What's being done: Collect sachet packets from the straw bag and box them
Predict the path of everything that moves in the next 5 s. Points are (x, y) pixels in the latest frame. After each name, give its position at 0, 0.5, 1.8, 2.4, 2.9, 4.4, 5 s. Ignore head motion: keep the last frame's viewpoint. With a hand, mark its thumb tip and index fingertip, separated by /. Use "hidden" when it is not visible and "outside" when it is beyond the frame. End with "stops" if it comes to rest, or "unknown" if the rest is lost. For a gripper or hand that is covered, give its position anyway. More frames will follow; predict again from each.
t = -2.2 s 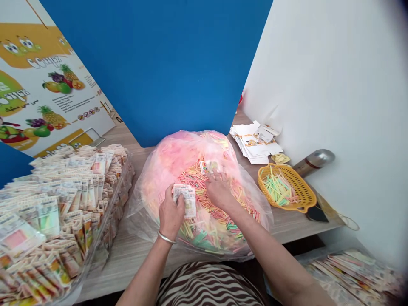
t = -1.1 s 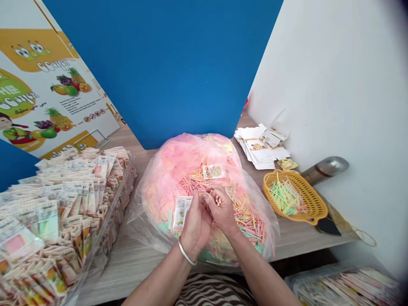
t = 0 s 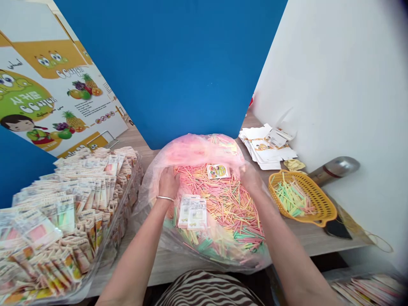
stack of empty printed sachets: (193, 212) (195, 213) (203, 221) (203, 221) hidden (229, 204) (235, 204)
clear printed sachet: hidden hidden (203, 208) (203, 209) (203, 204) (168, 187) (171, 189)
small bunch of candy straws: (213, 196) (213, 192) (211, 194) (210, 197) (203, 202) hidden hidden
left hand: (180, 174)/(180, 168) (194, 212)/(189, 208) (208, 209)/(201, 211) (208, 208)/(200, 210) (208, 205)/(206, 211) (164, 186)/(158, 177) (171, 187)/(163, 176)
right hand: (240, 170)/(238, 171) (213, 194)/(213, 192) (217, 173)/(205, 181) (221, 178)/(207, 185) (204, 184)/(192, 192) (230, 203)/(227, 196) (215, 192)/(210, 186)

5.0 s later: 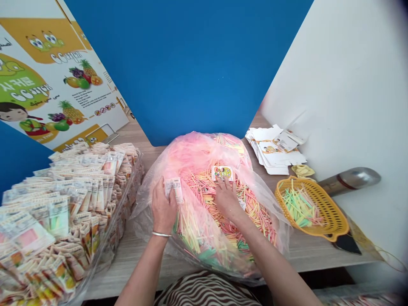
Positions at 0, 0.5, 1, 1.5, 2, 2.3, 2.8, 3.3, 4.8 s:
clear printed sachet: hidden hidden hidden (239, 208) (240, 207) (242, 205) (241, 208) (241, 209) (175, 195)
small bunch of candy straws: hidden (220, 190) (226, 190) (270, 196) (262, 198) (258, 199) (264, 197) (242, 201) hidden
left hand: (174, 190)/(165, 177) (217, 189)/(217, 188) unknown
right hand: (219, 195)/(214, 189) (214, 192)/(209, 197) (223, 186)/(220, 190) (260, 186)/(247, 188) (245, 199)/(243, 198) (247, 199)/(252, 206) (267, 181)/(248, 183) (238, 190)/(228, 190) (214, 195)/(215, 201)

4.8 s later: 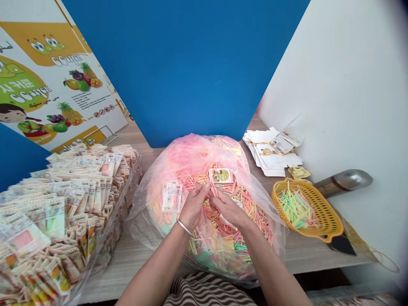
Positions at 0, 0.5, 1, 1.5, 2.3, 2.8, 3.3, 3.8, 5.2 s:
clear printed sachet: hidden hidden hidden (231, 208) (234, 208) (235, 207) (233, 203) (229, 199) (176, 195)
small bunch of candy straws: (212, 189) (222, 189) (234, 196) (260, 194) (253, 200) (250, 198) (237, 200) hidden hidden
left hand: (210, 185)/(216, 187) (202, 178)/(208, 178) (215, 187)/(227, 189) (231, 209)/(225, 202) (235, 205)/(228, 210) (243, 209)/(232, 208) (235, 195)/(235, 203) (223, 196)/(216, 177) (174, 191)/(169, 182)
right hand: (211, 197)/(211, 203) (215, 186)/(219, 196) (228, 190)/(219, 187) (252, 185)/(243, 193) (247, 195)/(243, 205) (254, 183)/(233, 185) (234, 196)/(229, 188) (240, 198)/(235, 200) (198, 201)/(201, 191)

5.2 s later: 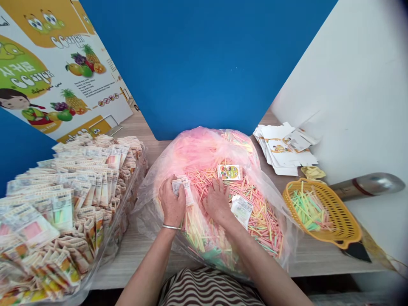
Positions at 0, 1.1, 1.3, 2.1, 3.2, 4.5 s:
clear printed sachet: hidden hidden hidden hidden (246, 209) (247, 200)
small bunch of candy straws: hidden (220, 186) (228, 185) (242, 195) (265, 198) (249, 197)
left hand: (181, 186)/(176, 176) (202, 175)/(201, 170) unknown
right hand: (205, 197)/(208, 187) (214, 185)/(216, 194) (219, 181)/(222, 191) (234, 186)/(224, 186) (258, 195)/(252, 190) (247, 201)/(245, 184)

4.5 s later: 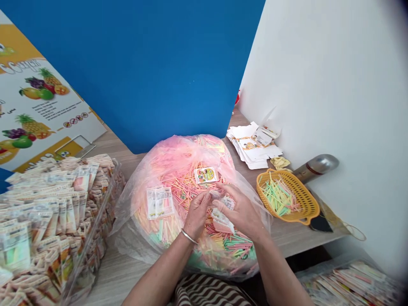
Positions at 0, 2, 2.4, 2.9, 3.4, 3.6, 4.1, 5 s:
clear printed sachet: (218, 200) (164, 200) stops
small bunch of candy straws: hidden (205, 191) (206, 201) (217, 201) (253, 192) (253, 194) (235, 202) (222, 197)
left hand: (212, 194)/(216, 199) (186, 188)/(194, 186) (190, 191)/(202, 191) (217, 202)/(215, 204) (222, 202)/(214, 194) (220, 204)/(215, 202) (222, 205)/(214, 211) (218, 209)/(210, 211)
right hand: (215, 200)/(213, 185) (196, 188)/(198, 196) (194, 197)/(194, 196) (207, 196)/(199, 187) (245, 184)/(234, 182) (244, 187)/(235, 189) (227, 197)/(231, 209) (224, 176)/(210, 188)

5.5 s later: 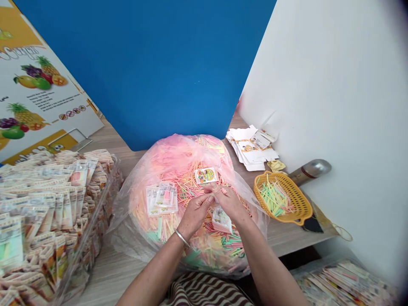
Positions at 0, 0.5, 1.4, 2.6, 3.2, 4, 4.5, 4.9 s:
clear printed sachet: (214, 202) (167, 194) (168, 198) (174, 197) stops
small bunch of candy straws: hidden hidden (203, 185) (225, 198) (258, 194) (246, 196) (229, 197) (222, 199)
left hand: (215, 198)/(219, 204) (160, 189)/(165, 196) (171, 189)/(172, 182) (220, 197)/(218, 199) (221, 201)/(215, 193) (223, 202)/(219, 210) (223, 205)/(220, 210) (219, 197)/(220, 206)
right hand: (210, 185)/(202, 191) (204, 199)/(202, 196) (202, 190)/(199, 194) (217, 191)/(205, 185) (250, 184)/(238, 187) (237, 189)/(228, 190) (229, 178)/(214, 187) (222, 180)/(209, 189)

